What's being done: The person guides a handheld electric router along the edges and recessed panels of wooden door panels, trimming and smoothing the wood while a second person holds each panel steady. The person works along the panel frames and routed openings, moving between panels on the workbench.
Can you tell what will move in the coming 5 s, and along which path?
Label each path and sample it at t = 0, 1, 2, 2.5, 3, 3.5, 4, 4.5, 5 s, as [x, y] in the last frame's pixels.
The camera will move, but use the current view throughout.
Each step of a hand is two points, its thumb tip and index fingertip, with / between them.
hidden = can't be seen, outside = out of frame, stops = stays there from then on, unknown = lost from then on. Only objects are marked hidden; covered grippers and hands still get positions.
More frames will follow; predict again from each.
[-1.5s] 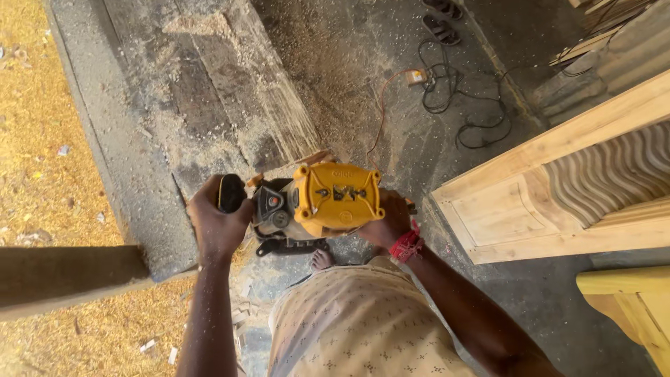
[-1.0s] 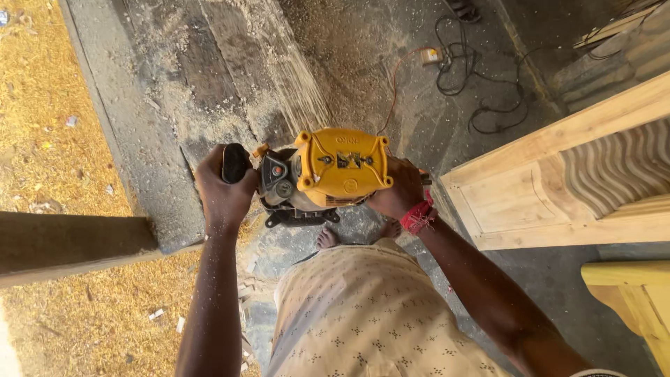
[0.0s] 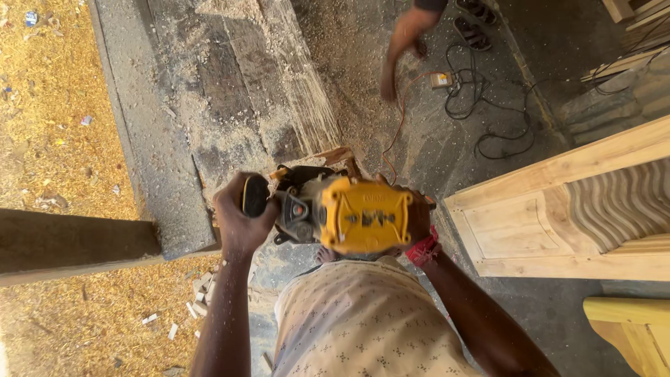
yellow and black electric router: [340, 213] [365, 239] [374, 224] [415, 175] [436, 156] [401, 129] [337, 71] outside outside
left hand: [270, 199]/[264, 186] [314, 244]/[297, 221] [305, 228]/[290, 206] [358, 187]/[340, 168] [386, 179]/[365, 166] [347, 145]/[329, 134] [278, 81]/[264, 75] [217, 5]/[209, 8] [153, 13]/[153, 16]
right hand: [375, 212]/[384, 189] [388, 202]/[400, 182] [400, 201]/[399, 180] [432, 152]/[429, 133] [439, 131]/[431, 115] [416, 111]/[410, 90] [366, 53]/[352, 27] outside outside

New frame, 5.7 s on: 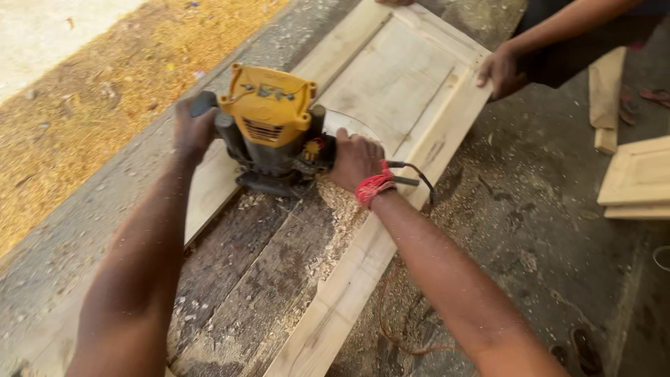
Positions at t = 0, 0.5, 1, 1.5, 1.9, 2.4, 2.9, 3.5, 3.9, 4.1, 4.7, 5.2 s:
yellow and black electric router: [270, 130] [275, 123] [280, 125] [282, 126] [284, 123] [286, 117] [289, 110] [288, 110] [283, 111] [283, 111] [293, 113] [310, 121]
left hand: [223, 102]/[224, 98] [220, 109]/[218, 110] [219, 111]/[218, 112] [222, 111]/[218, 114] [223, 105]/[219, 108] [225, 97]/[221, 100] [228, 91]/[225, 94] [228, 94]/[224, 96] [227, 93]/[230, 96] [226, 92]/[228, 97] [238, 96]/[235, 101] [255, 101]/[251, 108]
right hand: [321, 161]/[342, 142] [326, 149]/[337, 123] [329, 146]/[346, 134] [329, 156]/[350, 140] [335, 156]/[350, 138] [336, 145]/[351, 132] [335, 134]/[351, 127] [335, 130]/[350, 124] [331, 131]/[348, 124] [330, 133]/[346, 126] [339, 134]/[354, 129] [355, 144]/[370, 138]

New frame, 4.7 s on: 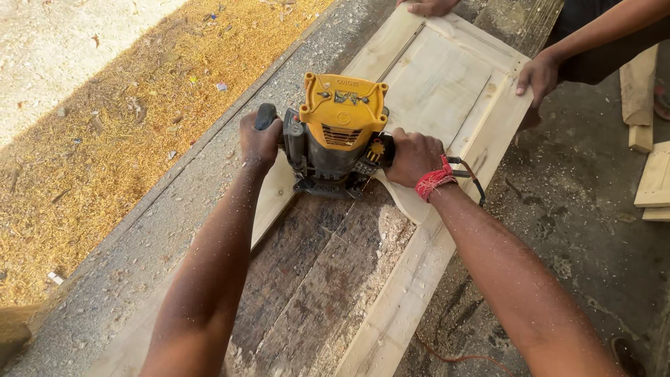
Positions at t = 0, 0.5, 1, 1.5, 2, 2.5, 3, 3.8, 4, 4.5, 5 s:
yellow and black electric router: [336, 133] [354, 141] [370, 140] [385, 148] [402, 158] [404, 160] [405, 162] [409, 169] [415, 176] [424, 190] [438, 203]
left hand: [282, 118]/[279, 124] [299, 123]/[294, 130] [316, 122]/[313, 128] [332, 128]/[327, 132] [349, 136]/[345, 139] [351, 138]/[347, 140] [352, 139]/[349, 143] [358, 145]/[355, 147] [360, 151]/[356, 153] [371, 163]/[368, 165] [388, 173]/[385, 164]
right hand: [383, 153]/[398, 146] [399, 162]/[414, 155] [414, 169]/[430, 161] [428, 179]/[442, 168] [444, 189]/[458, 179] [446, 193]/[462, 184] [448, 196]/[464, 185] [454, 207]/[470, 193] [458, 210]/[472, 199] [467, 224]/[480, 216] [481, 238]/[494, 225]

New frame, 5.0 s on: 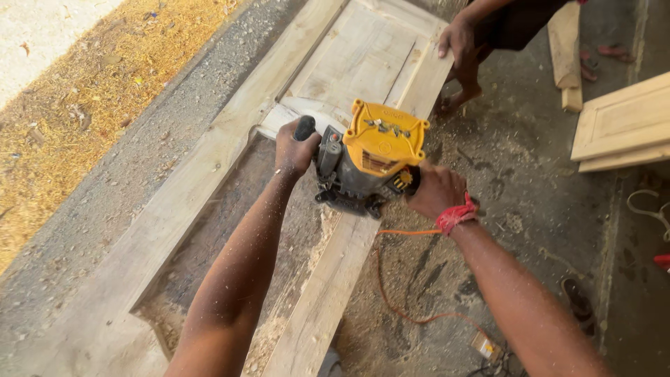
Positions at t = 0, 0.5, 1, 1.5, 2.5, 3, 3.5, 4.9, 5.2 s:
yellow and black electric router: [368, 159] [372, 159] [361, 178] [349, 204] [363, 190] [375, 164] [369, 162] [307, 108] [295, 109]
left hand: [317, 134]/[315, 127] [320, 134]/[321, 127] [307, 155]/[307, 155] [292, 182]/[291, 181] [304, 167]/[300, 165] [320, 143]/[311, 143] [313, 139]/[310, 136] [257, 89]/[258, 92] [242, 95]/[243, 97]
right hand: [412, 187]/[422, 173] [414, 192]/[423, 177] [405, 204]/[416, 194] [396, 227]/[408, 217] [402, 212]/[413, 196] [414, 191]/[422, 181] [407, 191]/[419, 177] [358, 140]/[368, 128] [343, 137]/[356, 122]

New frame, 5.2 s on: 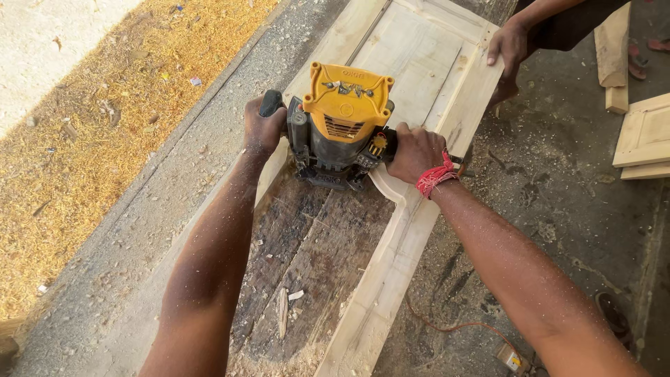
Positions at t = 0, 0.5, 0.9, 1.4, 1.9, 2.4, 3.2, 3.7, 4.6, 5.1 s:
yellow and black electric router: [338, 125] [325, 124] [357, 125] [383, 143] [408, 170] [421, 187] [387, 248] [379, 265] [360, 303] [351, 325]
left hand: [285, 110]/[285, 112] [268, 113]/[268, 113] [301, 111]/[297, 114] [327, 123]/[326, 126] [348, 149]/[342, 147] [369, 160]/[359, 150] [327, 225]/[322, 221] [317, 245]/[312, 240] [294, 282]/[291, 274] [288, 307]/[286, 299]
right hand: [387, 153]/[402, 138] [372, 150]/[389, 137] [404, 156]/[418, 144] [427, 176]/[439, 161] [444, 199]/[456, 191] [458, 220]/[470, 203] [429, 271]/[445, 261] [420, 294]/[442, 279] [409, 332]/[425, 320] [401, 356]/[417, 348]

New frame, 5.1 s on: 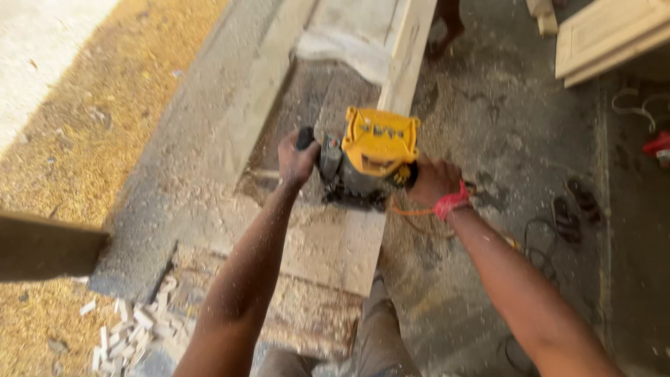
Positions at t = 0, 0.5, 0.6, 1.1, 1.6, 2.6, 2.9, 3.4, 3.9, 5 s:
yellow and black electric router: [366, 156] [364, 177] [363, 180] [357, 198] [357, 209] [327, 208] [310, 212] [286, 209] [269, 197] [230, 175]
left hand: [317, 143]/[314, 142] [312, 163]/[308, 161] [310, 167]/[305, 166] [303, 186]/[299, 183] [301, 196]/[297, 195] [268, 210]/[262, 209] [250, 215]/[246, 214] [225, 213]/[221, 209] [208, 203]/[206, 200] [175, 180]/[175, 175]
right hand: [408, 178]/[418, 170] [407, 197]/[415, 184] [407, 203]/[414, 187] [398, 216]/[410, 202] [396, 231]/[408, 210] [372, 218]/[377, 197] [355, 221]/[361, 198] [331, 216]/[339, 197] [319, 201]/[326, 185] [288, 182]/[296, 165]

